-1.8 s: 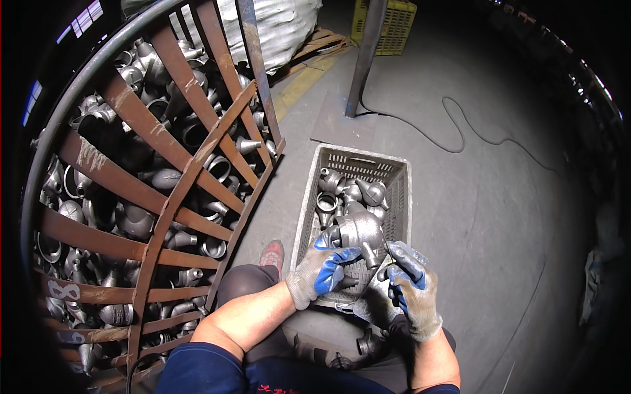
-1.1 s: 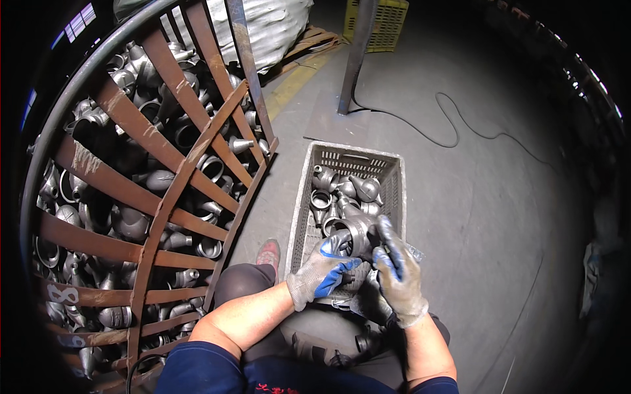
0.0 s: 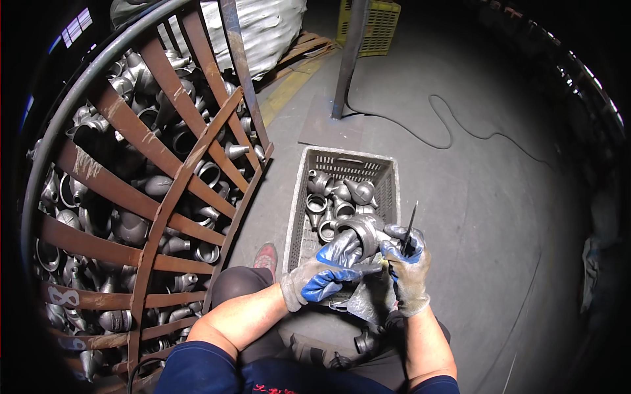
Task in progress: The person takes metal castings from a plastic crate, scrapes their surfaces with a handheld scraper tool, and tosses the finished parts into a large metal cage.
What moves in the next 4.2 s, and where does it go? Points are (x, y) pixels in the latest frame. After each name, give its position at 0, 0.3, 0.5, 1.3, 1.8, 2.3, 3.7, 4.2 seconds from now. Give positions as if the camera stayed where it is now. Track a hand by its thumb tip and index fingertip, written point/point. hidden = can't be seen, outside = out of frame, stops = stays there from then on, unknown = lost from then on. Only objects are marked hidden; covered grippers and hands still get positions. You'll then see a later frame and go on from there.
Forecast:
silver metal casting: (361, 238) (374, 258) (368, 265) (364, 270) (385, 267) (439, 341) hidden hidden
silver metal casting: hidden (332, 281) (332, 281) (332, 281) (332, 281) (332, 281) (330, 257) (352, 233)
handheld scraper blade: (408, 233) (436, 244) (434, 244) (431, 233) (442, 232) (466, 327) (426, 256) (395, 236)
left hand: (365, 278)/(371, 228) (355, 274)/(361, 239) (363, 287)/(377, 232) (362, 265)/(371, 241) (374, 238)/(374, 218) (348, 223)/(353, 220) (337, 245)/(335, 240) (335, 217)/(336, 193)
right hand: (382, 245)/(393, 230) (394, 258)/(401, 243) (388, 265)/(395, 250) (423, 229)/(399, 229) (408, 248)/(411, 234) (450, 333)/(454, 329) (412, 272)/(404, 262) (388, 237)/(380, 233)

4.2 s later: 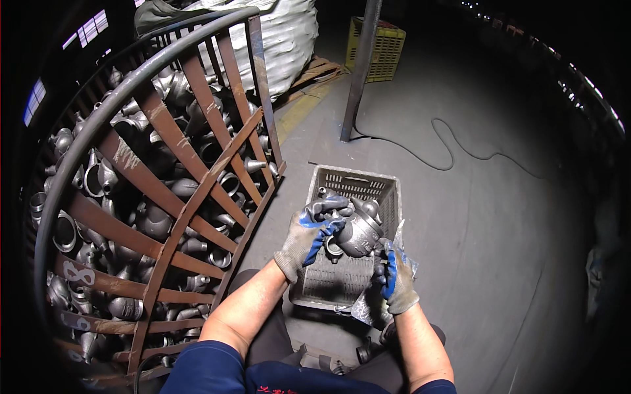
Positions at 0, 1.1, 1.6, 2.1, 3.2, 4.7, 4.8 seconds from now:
silver metal casting: (358, 233) (359, 236) (352, 218) (360, 219) (350, 226) stops
handheld scraper blade: (396, 244) (405, 226) (392, 245) (402, 239) (383, 244) (380, 250) (381, 251)
left hand: (343, 223)/(345, 203) (343, 208)/(368, 214) (331, 203)/(338, 192) (338, 202)/(347, 187) (350, 244)/(349, 214) (352, 249)/(345, 215) (352, 249)/(345, 215)
right hand: (390, 245)/(383, 242) (381, 245)/(383, 236) (374, 253)/(369, 246) (384, 251)/(382, 239) (383, 263)/(387, 240) (381, 267)/(384, 246) (381, 267)/(383, 246)

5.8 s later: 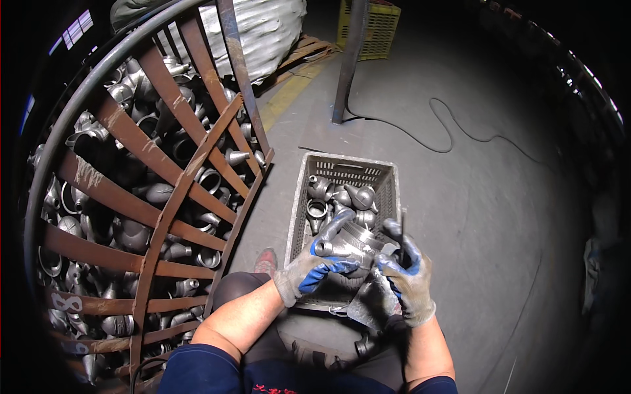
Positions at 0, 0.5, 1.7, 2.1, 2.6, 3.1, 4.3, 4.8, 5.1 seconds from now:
silver metal casting: (355, 247) (355, 249) (350, 243) (349, 243) (344, 239) (344, 241) (347, 242) (350, 253) (349, 253)
handheld scraper blade: (402, 236) (385, 244) (385, 264) (381, 265) (382, 263) (376, 266) (381, 268) (380, 258) (379, 257)
left hand: (354, 255)/(347, 210) (362, 266)/(353, 213) (332, 225)/(352, 210) (333, 225)/(350, 210) (326, 217)/(346, 206) (336, 233)/(345, 211) (345, 236)/(346, 208) (355, 250)/(361, 224) (353, 245)/(361, 221)
right hand: (382, 258)/(391, 232) (369, 255)/(368, 244) (387, 279)/(391, 252) (378, 279)/(382, 254) (382, 278)/(386, 255) (380, 286)/(380, 261) (382, 287)/(381, 260) (365, 264)/(374, 260) (366, 266)/(373, 260)

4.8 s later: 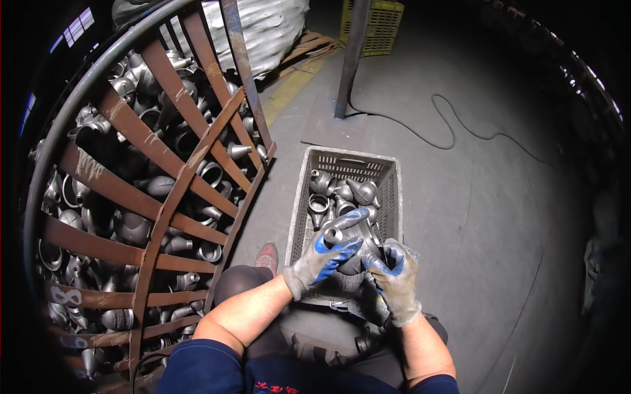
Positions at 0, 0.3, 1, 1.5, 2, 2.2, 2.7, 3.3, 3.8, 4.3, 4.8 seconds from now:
silver metal casting: (352, 247) (351, 246) (353, 249) (352, 244) (357, 231) (365, 231) (367, 233) (360, 247) (360, 253) (357, 227) (346, 214)
handheld scraper blade: (382, 252) (381, 251) (383, 255) (410, 250) (412, 237) (421, 237) (427, 235) (415, 235) (420, 229) (400, 239) (379, 243)
left hand: (357, 243)/(364, 218) (355, 239)/(363, 215) (358, 239)/(364, 219) (338, 214)/(360, 210) (324, 200)/(346, 197) (351, 231)/(346, 197) (351, 238)/(356, 209) (356, 257)/(357, 241) (354, 262)/(362, 250) (342, 238)/(356, 228) (342, 238)/(353, 221)
right hand: (367, 259)/(375, 254) (368, 260)/(375, 254) (367, 265)/(373, 246) (389, 257)/(394, 240) (393, 249)/(385, 243) (397, 247)/(392, 240) (402, 246)/(396, 237) (394, 249)/(387, 241) (402, 239)/(394, 233) (392, 244)/(377, 242) (383, 259)/(385, 234)

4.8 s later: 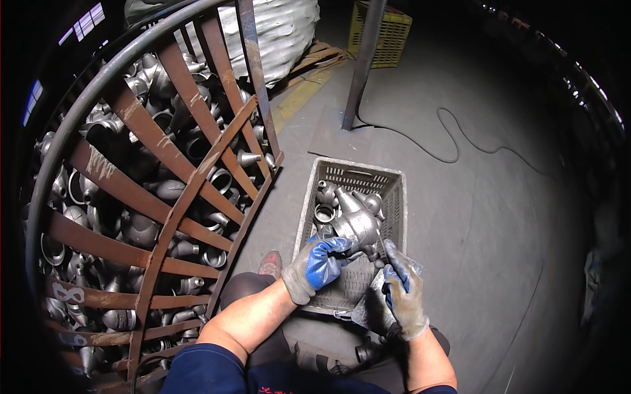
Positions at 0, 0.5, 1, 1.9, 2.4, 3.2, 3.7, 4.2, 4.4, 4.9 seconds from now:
silver metal casting: (355, 226) (356, 222) (354, 220) (356, 222) (355, 224) (353, 224) (358, 234) (364, 238) (364, 242) (365, 246)
handheld scraper blade: (385, 254) (377, 258) (379, 255) (376, 257) (376, 261) (379, 260) (398, 250) (407, 246) stops
left hand: (350, 249)/(361, 233) (351, 248)/(362, 232) (349, 246)/(358, 229) (346, 260)/(363, 251) (348, 259)/(360, 247) (341, 256)/(360, 246) (362, 248)/(361, 233) (361, 256)/(363, 240) stops
right hand: (389, 270)/(392, 246) (375, 272)/(380, 254) (376, 273)/(379, 258) (381, 273)/(375, 260) (378, 278)/(379, 261) (377, 275)/(381, 259) (390, 268)/(392, 249) (400, 260)/(396, 244) stops

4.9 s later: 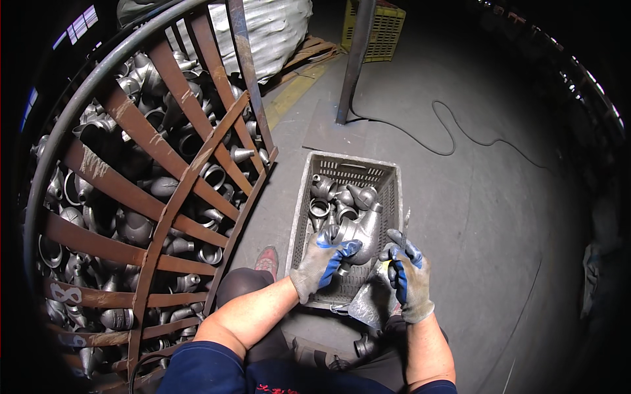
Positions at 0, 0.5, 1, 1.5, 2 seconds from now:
silver metal casting: (359, 239) (369, 237) (375, 239) (366, 245) (363, 248)
handheld scraper blade: (404, 234) (388, 260) (406, 236) (410, 231) (409, 238)
left hand: (357, 248)/(356, 234) (361, 259)/(362, 238) (362, 264)/(367, 248) (356, 261)/(364, 251) (355, 266)/(366, 246)
right hand: (395, 249)/(391, 234) (391, 247)/(377, 245) (398, 245)/(387, 233) (391, 256)/(389, 219) (392, 258)/(389, 233)

